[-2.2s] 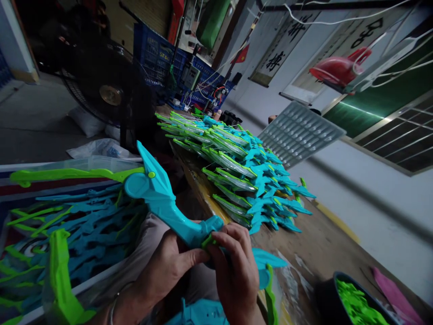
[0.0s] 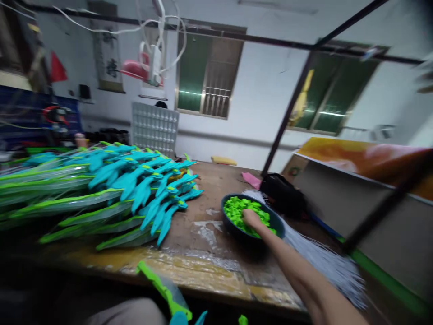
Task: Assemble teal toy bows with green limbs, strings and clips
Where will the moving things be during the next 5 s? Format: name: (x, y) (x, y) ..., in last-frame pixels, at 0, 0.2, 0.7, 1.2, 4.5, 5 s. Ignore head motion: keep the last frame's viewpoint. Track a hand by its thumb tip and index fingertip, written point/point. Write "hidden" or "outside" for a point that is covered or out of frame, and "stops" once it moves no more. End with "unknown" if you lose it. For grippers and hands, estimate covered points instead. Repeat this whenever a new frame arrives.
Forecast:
small green clip: hidden hidden (49, 298) outside hidden outside

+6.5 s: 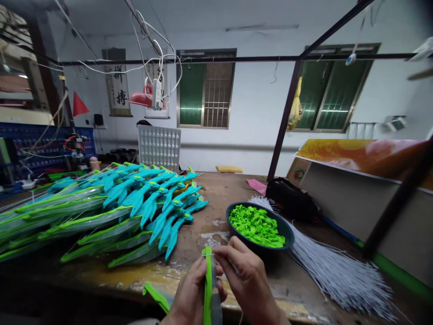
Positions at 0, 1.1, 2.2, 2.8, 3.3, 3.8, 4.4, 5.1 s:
teal toy bow with green limbs: (211, 296) outside outside outside outside outside hidden hidden
white bow string: (242, 316) outside (114, 317) hidden hidden hidden hidden hidden
left hand: (214, 257)/(213, 261) (229, 267)/(228, 267) (70, 316)/outside unknown
right hand: (220, 252)/(213, 258) (234, 255)/(231, 267) unknown

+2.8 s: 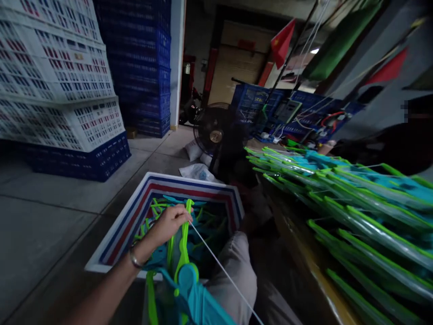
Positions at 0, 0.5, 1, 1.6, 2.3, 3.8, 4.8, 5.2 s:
teal toy bow with green limbs: (200, 302) (190, 256) (188, 247) (182, 251) (186, 254) (194, 286) (199, 261) (197, 260)
white bow string: (225, 272) (202, 223) (203, 212) (186, 205) (181, 206) hidden (212, 238) (207, 237)
left hand: (194, 217)/(193, 228) (201, 214)/(200, 228) (185, 213)/(186, 202) (174, 202)/(177, 204) (172, 200)/(176, 201) (190, 208)/(195, 205) (203, 212)/(205, 220) (199, 211)/(199, 220)

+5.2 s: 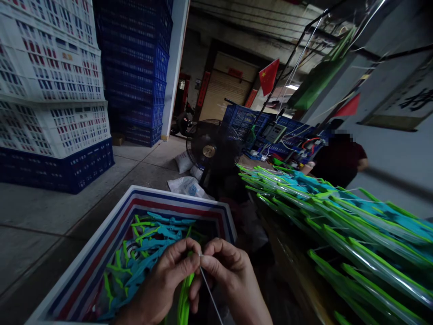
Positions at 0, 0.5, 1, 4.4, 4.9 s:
teal toy bow with green limbs: (184, 300) (183, 302) (180, 305) outside outside
white bow string: (210, 293) (205, 283) (202, 284) hidden hidden
left hand: (200, 253)/(197, 262) (202, 251)/(200, 265) (200, 257)/(197, 270) (392, 307)/(379, 285) outside
right hand: (199, 257)/(206, 266) (210, 261)/(207, 284) (203, 261)/(200, 273) unknown

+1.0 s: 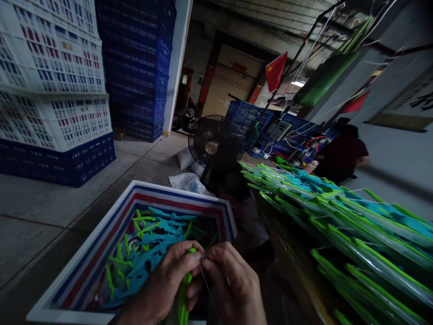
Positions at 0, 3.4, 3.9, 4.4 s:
teal toy bow with green limbs: (183, 302) outside outside outside
left hand: (203, 254)/(200, 267) (399, 309)/(386, 287) outside outside

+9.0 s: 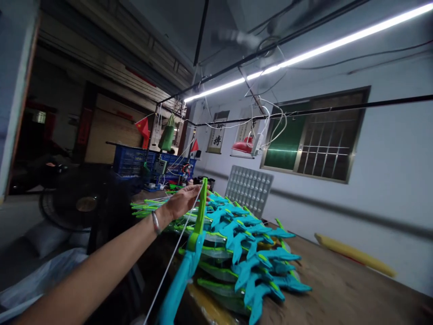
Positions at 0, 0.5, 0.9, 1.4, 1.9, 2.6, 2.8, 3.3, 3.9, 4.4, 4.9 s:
teal toy bow with green limbs: (184, 275) outside outside outside outside outside outside outside outside outside outside
white bow string: (173, 257) outside outside outside outside outside outside outside outside outside outside
left hand: (205, 186)/(210, 191) (231, 295)/(226, 299) (234, 307)/(232, 304) outside/(243, 323) outside outside outside outside outside (235, 323)/outside (233, 313)/(232, 314)

